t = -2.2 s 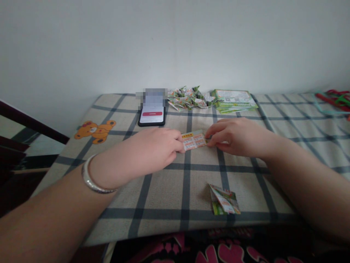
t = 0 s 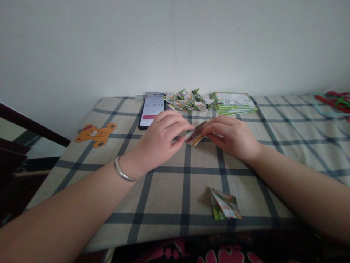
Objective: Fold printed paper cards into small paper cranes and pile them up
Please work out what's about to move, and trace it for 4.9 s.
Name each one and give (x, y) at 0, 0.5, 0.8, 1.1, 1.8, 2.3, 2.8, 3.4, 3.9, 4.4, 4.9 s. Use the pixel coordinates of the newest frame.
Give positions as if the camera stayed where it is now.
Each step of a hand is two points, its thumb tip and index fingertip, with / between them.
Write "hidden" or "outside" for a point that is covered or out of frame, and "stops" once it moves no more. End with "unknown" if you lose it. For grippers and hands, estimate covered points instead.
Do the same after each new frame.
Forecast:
partly folded printed paper card: (197, 134) (193, 139) (191, 137) (190, 136) (192, 137) (191, 135) (191, 135) (193, 135) (192, 133) (192, 138) (191, 138)
left hand: (184, 134)/(194, 130) (182, 141)/(190, 135) (184, 142)/(190, 133) (185, 143)/(188, 137) (186, 146)/(191, 149) (190, 148)/(191, 149) (187, 151)/(194, 149) (188, 150)/(195, 149) (187, 149)/(196, 146) (185, 142)/(190, 142) (184, 135)/(188, 128)
right hand: (207, 134)/(201, 137) (208, 141)/(201, 146) (204, 150)/(194, 149) (203, 152)/(196, 154) (204, 142)/(200, 144) (200, 137)/(199, 138) (200, 138)/(197, 138) (203, 139)/(202, 129) (204, 132)/(201, 133) (206, 139)/(200, 143) (206, 139)/(201, 143)

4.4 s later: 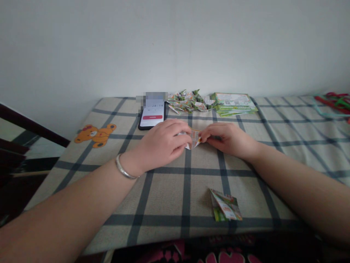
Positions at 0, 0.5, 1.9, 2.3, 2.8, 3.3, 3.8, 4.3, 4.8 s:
left hand: (185, 143)/(190, 143) (185, 136)/(189, 129) (183, 137)/(188, 126) (181, 138)/(179, 137) (182, 141)/(180, 144) (190, 148)/(193, 146) (187, 151)/(195, 151) (188, 148)/(195, 145) (187, 150)/(194, 148)
right hand: (206, 139)/(201, 144) (207, 139)/(202, 144) (204, 141)/(197, 142) (203, 137)/(198, 139) (202, 143)/(197, 142) (201, 141)/(195, 139) stops

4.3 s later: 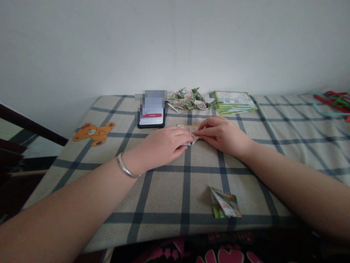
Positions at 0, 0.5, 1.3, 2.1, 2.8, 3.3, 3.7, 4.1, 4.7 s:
left hand: (188, 145)/(194, 143) (186, 147)/(194, 146) (186, 147)/(197, 143) (186, 148)/(193, 144) (186, 149)/(189, 149) stops
right hand: (200, 136)/(194, 136) (200, 136)/(194, 136) (201, 136)/(193, 135) (202, 141)/(197, 141) (203, 144)/(197, 143) (204, 140)/(199, 140) (207, 138)/(204, 138) (210, 135)/(206, 134) (212, 133)/(209, 134)

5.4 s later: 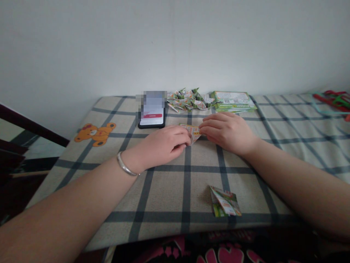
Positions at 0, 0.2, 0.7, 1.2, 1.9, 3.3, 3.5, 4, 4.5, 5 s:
left hand: (185, 145)/(190, 147) (189, 145)/(191, 147) (191, 144)/(188, 146) (190, 138)/(187, 143) (192, 137)/(194, 132) (181, 131)/(187, 117) (183, 133)/(191, 131) (187, 146)/(192, 143) (186, 145)/(192, 141) (186, 143)/(192, 143)
right hand: (205, 133)/(201, 133) (204, 134)/(202, 134) (201, 137)/(195, 129) (200, 135)/(199, 134) (200, 142)/(198, 139) (205, 130)/(208, 121) (206, 130)/(208, 125) (206, 130)/(207, 131) (211, 136)/(200, 135) (206, 142)/(198, 144)

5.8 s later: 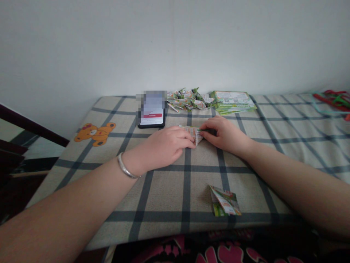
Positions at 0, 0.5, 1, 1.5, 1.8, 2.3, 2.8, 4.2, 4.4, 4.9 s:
right hand: (202, 133)/(201, 136) (200, 133)/(200, 136) (202, 139)/(198, 138) (202, 137)/(198, 137) (202, 137)/(198, 137) (202, 137)/(198, 137) (204, 140)/(199, 140) (208, 137)/(209, 141) (209, 136)/(210, 140) (212, 133)/(213, 137)

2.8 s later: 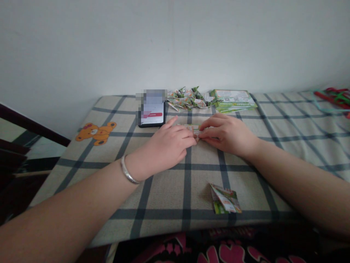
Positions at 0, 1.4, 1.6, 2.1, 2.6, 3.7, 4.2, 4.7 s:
left hand: (186, 146)/(195, 146) (185, 147)/(195, 146) (184, 146)/(195, 147) (183, 146)/(196, 146) (183, 145)/(190, 143) (189, 147)/(197, 137) (189, 148)/(194, 143) (182, 138)/(188, 136)
right hand: (204, 138)/(199, 139) (208, 136)/(209, 140) (209, 134)/(210, 138) (212, 132)/(213, 136) (212, 131)/(214, 134) (204, 132)/(209, 130) (204, 133)/(201, 120) (206, 134)/(198, 130)

